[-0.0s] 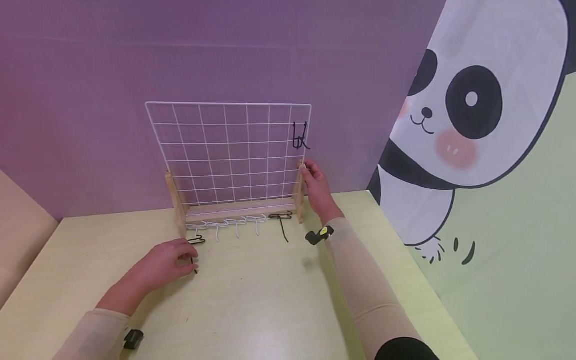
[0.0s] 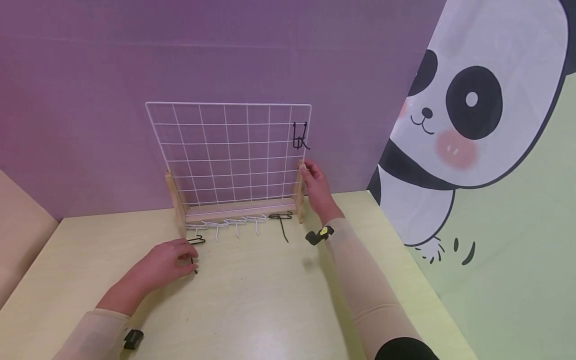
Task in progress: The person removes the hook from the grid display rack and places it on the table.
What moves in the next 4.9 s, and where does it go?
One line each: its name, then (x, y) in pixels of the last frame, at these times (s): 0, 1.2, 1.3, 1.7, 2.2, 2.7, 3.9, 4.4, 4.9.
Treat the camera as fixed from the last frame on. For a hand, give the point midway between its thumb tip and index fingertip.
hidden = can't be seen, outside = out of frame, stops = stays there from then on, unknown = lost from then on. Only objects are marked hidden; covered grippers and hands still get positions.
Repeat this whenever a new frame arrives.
black metal hook with two prongs: (300, 139) (300, 139) (300, 139) (300, 139) (300, 139) (302, 138) (299, 133) (301, 131) (294, 154)
left hand: (193, 263) (224, 231) (230, 225) (251, 192) (281, 161) (297, 152) (296, 141) (293, 138) (282, 156)

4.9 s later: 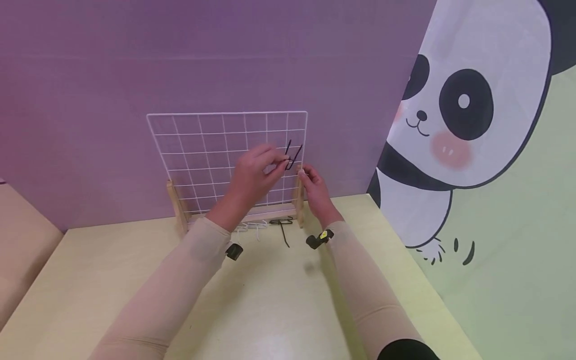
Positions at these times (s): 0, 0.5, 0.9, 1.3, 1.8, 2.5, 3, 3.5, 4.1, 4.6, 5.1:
black metal hook with two prongs: (292, 159) (276, 171) (266, 179) (250, 188) (237, 201) (232, 221) (230, 233) (229, 245) stops
left hand: (279, 161) (261, 173) (251, 181) (235, 190) (223, 204) (219, 224) (219, 236) (220, 247) (221, 254) (224, 263) (224, 268)

